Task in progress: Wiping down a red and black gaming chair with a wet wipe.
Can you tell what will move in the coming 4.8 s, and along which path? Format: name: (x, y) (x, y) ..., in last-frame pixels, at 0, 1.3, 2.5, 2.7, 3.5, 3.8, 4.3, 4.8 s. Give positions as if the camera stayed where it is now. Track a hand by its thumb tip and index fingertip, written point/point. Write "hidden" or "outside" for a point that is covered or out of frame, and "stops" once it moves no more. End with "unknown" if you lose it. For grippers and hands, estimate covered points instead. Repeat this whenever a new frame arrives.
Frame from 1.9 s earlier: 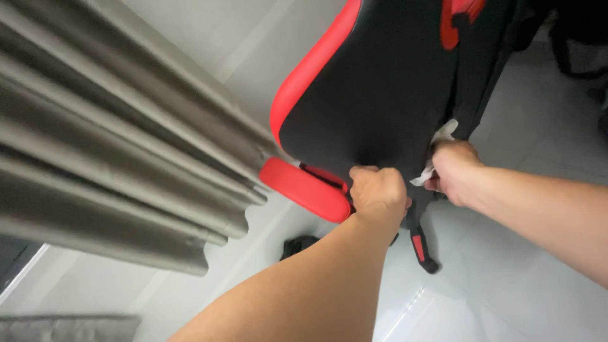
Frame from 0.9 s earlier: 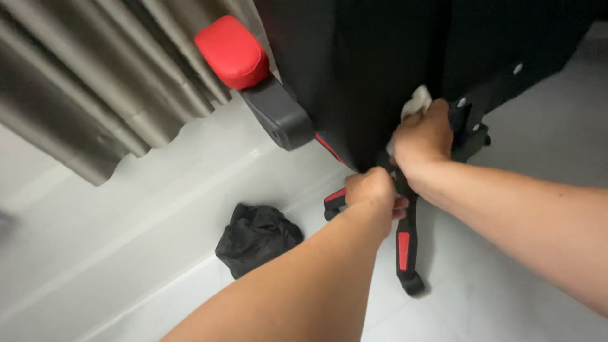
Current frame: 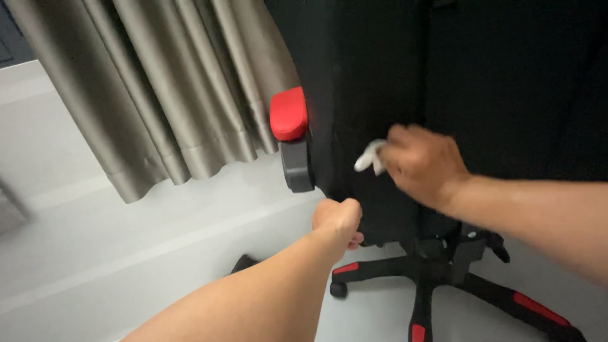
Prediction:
white wet wipe: (372, 157) (410, 83) (464, 134) (501, 29) (532, 100) (508, 118) (498, 58) (492, 134)
red and black gaming chair: (442, 95) (521, 72) (558, 59) (565, 58) outside stops
left hand: (353, 209)/(352, 218) (416, 76)/(402, 83) (458, 139)/(459, 134) (501, 37)/(496, 29) (528, 90)/(521, 87) (517, 123)/(498, 113) (499, 58)/(486, 57) (486, 134)/(477, 135)
right hand: (387, 159)/(389, 158) (451, 197)/(449, 201) (473, 196)/(462, 204) (491, 192)/(482, 199) (514, 172)/(492, 178) (515, 107)/(499, 123) (513, 126)/(492, 134) (498, 198)/(483, 204)

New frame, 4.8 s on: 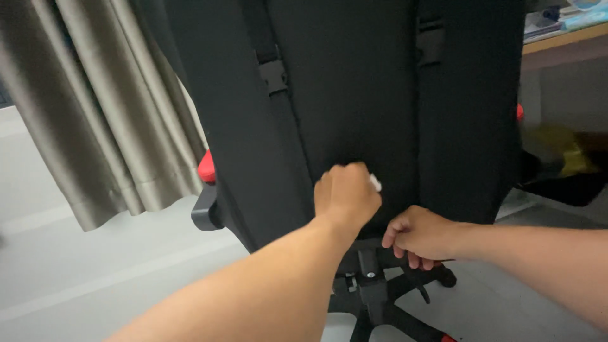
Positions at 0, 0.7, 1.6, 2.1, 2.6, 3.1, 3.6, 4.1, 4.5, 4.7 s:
white wet wipe: (374, 182) (379, 218) (400, 116) (402, 101) (404, 130) (396, 77) (375, 82) (358, 88) (354, 111) (345, 91)
left hand: (368, 183)/(364, 183) (371, 226)/(369, 213) (391, 96)/(387, 95) (392, 78)/(388, 82) (390, 111)/(387, 109) (374, 67)/(368, 77) (336, 87)/(339, 70) (338, 84)/(342, 62) (343, 124)/(329, 104) (331, 110)/(329, 91)
right hand: (397, 242)/(388, 247) (408, 237)/(398, 245) (423, 229)/(402, 233) (423, 192)/(407, 198) (424, 191)/(408, 195) (400, 77)/(392, 90) (416, 75)/(416, 75) (377, 83)/(391, 68) (365, 124)/(366, 110) (359, 89)/(366, 85)

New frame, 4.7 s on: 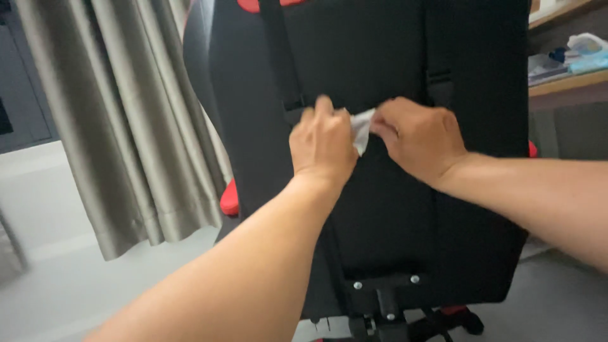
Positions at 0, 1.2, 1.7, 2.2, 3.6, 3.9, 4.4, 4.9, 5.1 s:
white wet wipe: (361, 129) (367, 155) (365, 101) (373, 121) (373, 266) (391, 262) (409, 265) (365, 264) (390, 261)
left hand: (346, 146)/(345, 128) (345, 163)/(341, 154) (340, 114)/(340, 107) (360, 139)/(353, 131) (363, 284)/(361, 280) (389, 287)/(387, 278) (403, 283)/(402, 280) (361, 294)/(361, 281) (387, 285)/(387, 276)
right hand: (374, 127)/(382, 125) (391, 149)/(391, 147) (389, 89)/(393, 90) (393, 123)/(402, 126) (391, 283)/(389, 274) (405, 287)/(401, 273) (427, 285)/(429, 275) (376, 300)/(375, 274) (403, 285)/(404, 275)

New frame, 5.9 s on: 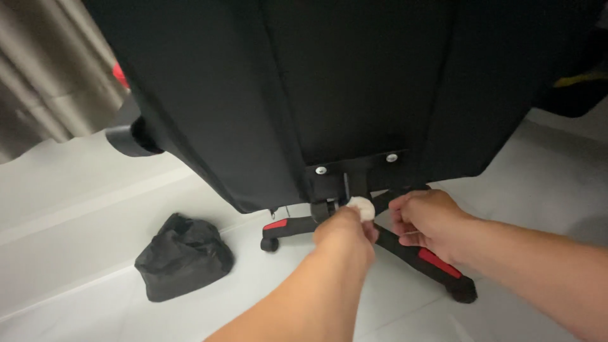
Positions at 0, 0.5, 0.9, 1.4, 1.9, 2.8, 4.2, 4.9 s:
white wet wipe: (360, 208) (350, 185) (326, 176) (330, 179) (351, 203) (380, 182) (415, 170) (409, 198)
left hand: (353, 205)/(355, 208) (337, 172)/(334, 176) (326, 177)/(322, 180) (324, 175)/(327, 177) (334, 200)/(342, 207) (374, 187)/(390, 192) (396, 180)/(407, 180) (394, 196)/(405, 198)
right hand: (406, 216)/(391, 209) (397, 223)/(382, 216) (392, 226)/(380, 222) (398, 226)/(385, 219) (389, 216)/(379, 221) (384, 180)/(383, 194) (420, 171)/(416, 179) (414, 195)/(409, 203)

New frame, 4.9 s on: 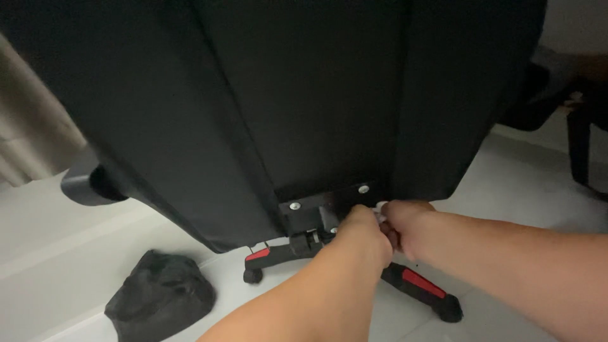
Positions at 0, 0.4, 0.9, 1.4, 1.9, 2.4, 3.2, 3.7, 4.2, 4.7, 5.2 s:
white wet wipe: (380, 211) (390, 192) (387, 205) (384, 194) (422, 200) (438, 144) outside outside outside outside outside
red and black gaming chair: (304, 71) (309, 71) (314, 66) (318, 55) (319, 55) (296, 56) (302, 29) (308, 32) (343, 24) (333, 29) (330, 33)
left hand: (366, 210)/(376, 212) (365, 207)/(377, 206) (365, 207)/(375, 208) (372, 196)/(380, 198) (383, 203)/(390, 205) (393, 197)/(401, 202) (383, 174)/(395, 177) (380, 173)/(392, 173) (363, 173)/(373, 174) (360, 176)/(371, 172) (356, 180)/(369, 174)
right hand: (385, 208)/(380, 216) (387, 192)/(379, 210) (390, 203)/(387, 213) (390, 192)/(384, 200) (433, 199)/(436, 206) (446, 130)/(440, 139) outside outside outside outside outside

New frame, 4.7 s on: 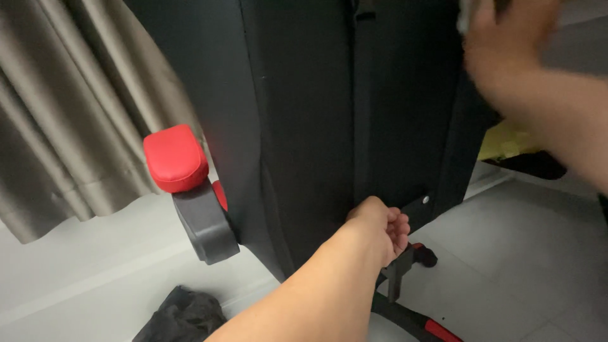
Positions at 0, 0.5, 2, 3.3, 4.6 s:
white wet wipe: (465, 17) (426, 61) (388, 41) (424, 188) (426, 206)
red and black gaming chair: (366, 95) (362, 98) (371, 99) (376, 113) (374, 118)
left hand: (388, 216)/(399, 213) (385, 219)/(396, 215) (384, 246)/(393, 227) (385, 258)/(395, 242) (387, 256)/(396, 246)
right hand: (494, 9)/outside (430, 71)/(434, 65) (398, 58)/(394, 54) (433, 197)/(429, 195) (430, 197)/(421, 191)

